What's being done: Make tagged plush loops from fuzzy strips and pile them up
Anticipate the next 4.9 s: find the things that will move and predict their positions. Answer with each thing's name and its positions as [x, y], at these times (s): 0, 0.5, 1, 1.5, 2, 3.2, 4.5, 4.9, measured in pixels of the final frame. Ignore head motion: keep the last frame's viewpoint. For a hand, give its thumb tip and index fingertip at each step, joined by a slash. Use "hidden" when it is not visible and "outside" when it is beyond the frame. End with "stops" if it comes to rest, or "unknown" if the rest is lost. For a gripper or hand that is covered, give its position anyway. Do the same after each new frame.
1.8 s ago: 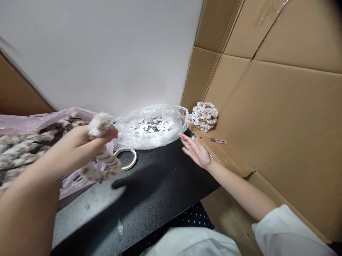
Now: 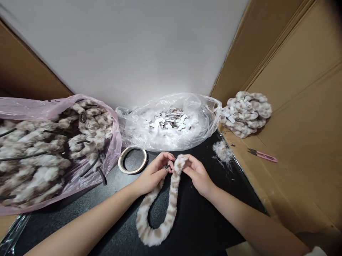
white and tan fuzzy strip: [153, 237] [156, 247] [157, 252] [157, 255] [156, 255] [153, 251] [151, 253] [160, 227]
left hand: [170, 172]/[174, 162] [163, 155]/[175, 160] [161, 154]/[174, 163] [161, 153]/[176, 156] [160, 154]/[175, 155] [180, 173]/[183, 178] [176, 167]/[172, 178] [120, 135]/[130, 152]
right hand: [180, 166]/[179, 163] [169, 175]/[168, 171] [165, 181]/[164, 176] [174, 167]/[180, 159] [211, 145]/[210, 142] [179, 166]/[184, 169] [180, 171]/[176, 166] outside/[147, 212]

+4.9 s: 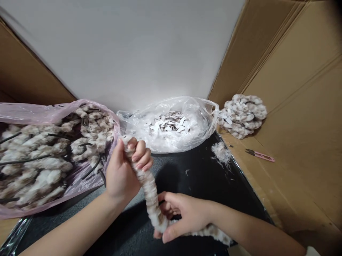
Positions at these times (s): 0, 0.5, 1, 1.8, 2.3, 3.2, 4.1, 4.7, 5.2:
white and tan fuzzy strip: [161, 225] [111, 167] [138, 207] [162, 239] [164, 241] [165, 240] [165, 251] [164, 253] [162, 253]
right hand: outside/[149, 213] [177, 182]/[174, 183] [198, 180]/[189, 173] [174, 176]/[174, 183] [171, 176]/[176, 187] [172, 172]/[173, 184] [180, 169]/[174, 169] [176, 170]/[174, 171] [176, 170]/[172, 174]

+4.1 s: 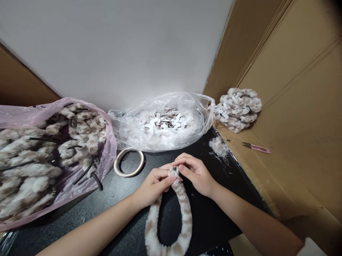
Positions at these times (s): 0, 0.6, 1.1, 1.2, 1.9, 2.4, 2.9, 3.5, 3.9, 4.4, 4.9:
white and tan fuzzy strip: [167, 252] [165, 254] [164, 254] [162, 252] [106, 166] [95, 178] [145, 207] [147, 231] [149, 229] [153, 230] [149, 239]
left hand: [179, 178]/[174, 191] [178, 175]/[177, 187] [177, 171]/[176, 182] [176, 170]/[177, 177] unknown
right hand: [178, 166]/[172, 167] [174, 168]/[172, 169] [174, 168]/[170, 172] [180, 161]/[174, 165] [202, 136]/[201, 144] [195, 143]/[195, 150] [185, 156]/[185, 152] [141, 180]/[146, 179] [169, 155]/[166, 157] [170, 162]/[168, 164] [168, 126]/[169, 125]

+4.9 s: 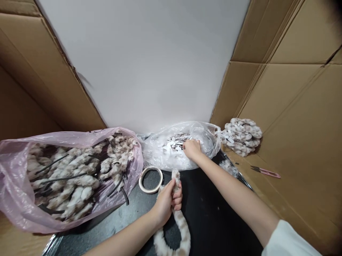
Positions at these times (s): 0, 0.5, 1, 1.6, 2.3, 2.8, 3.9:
white and tan fuzzy strip: [174, 253] [173, 254] outside outside outside outside outside
left hand: [178, 177]/[179, 187] [180, 179]/[179, 187] [185, 182]/[182, 190] [184, 182]/[181, 193] [187, 183]/[185, 194] [187, 196]/[184, 195] [180, 196]/[174, 199]
right hand: [183, 148]/[183, 146] [184, 144]/[184, 146] [191, 178]/[191, 182] [184, 193]/[183, 187] [189, 189]/[186, 189] [188, 192]/[182, 180] [182, 200]/[178, 199]

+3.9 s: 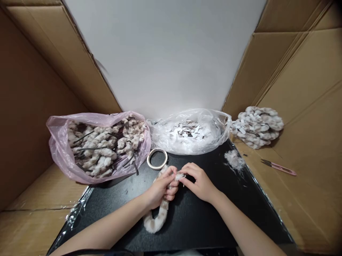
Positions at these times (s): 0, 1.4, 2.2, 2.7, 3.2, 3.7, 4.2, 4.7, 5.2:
white and tan fuzzy strip: [153, 225] [162, 169] [162, 149] [168, 150] [171, 151] [173, 152] [171, 150] [158, 165] [160, 169]
roll of white tape: [157, 159] [181, 145] [171, 139] [174, 142] [177, 144] [178, 146] [177, 144] [161, 139] [170, 149]
left hand: [179, 175]/[174, 177] [174, 147]/[173, 156] [172, 154]/[174, 156] [178, 156]/[180, 157] [181, 159]/[181, 160] [182, 160]/[183, 158] [180, 158]/[179, 157] [167, 146]/[159, 154] [175, 157]/[167, 164]
right hand: [180, 179]/[177, 177] [198, 140]/[192, 144] [184, 143]/[192, 134] [192, 151]/[197, 135] [194, 154]/[202, 143] [194, 154]/[201, 142] [195, 148]/[200, 140] [199, 144]/[207, 140] [184, 148]/[192, 138]

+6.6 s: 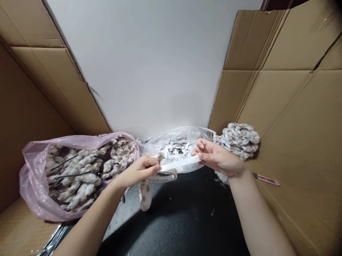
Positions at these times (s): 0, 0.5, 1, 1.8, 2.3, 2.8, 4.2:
white and tan fuzzy strip: [145, 197] [144, 194] [147, 197] [146, 196] [143, 195] [143, 188] [150, 199]
roll of white tape: [161, 175] [151, 162] [159, 169] [158, 167] [157, 175] [174, 188] [171, 190]
piece of white tape: [181, 163] [177, 157] [178, 176] [183, 184] [182, 178] [189, 162] [186, 153]
left hand: [164, 167]/[149, 173] [160, 163]/[149, 172] [166, 170]/[158, 179] [165, 168]/[158, 178] [163, 179]/[152, 187] [184, 203]/[178, 204] [172, 163]/[167, 170]
right hand: [197, 156]/[203, 150] [201, 147]/[204, 147] [171, 172]/[174, 168] [169, 172]/[174, 178] [183, 167]/[191, 174] [189, 158]/[190, 160] [176, 169]/[182, 152]

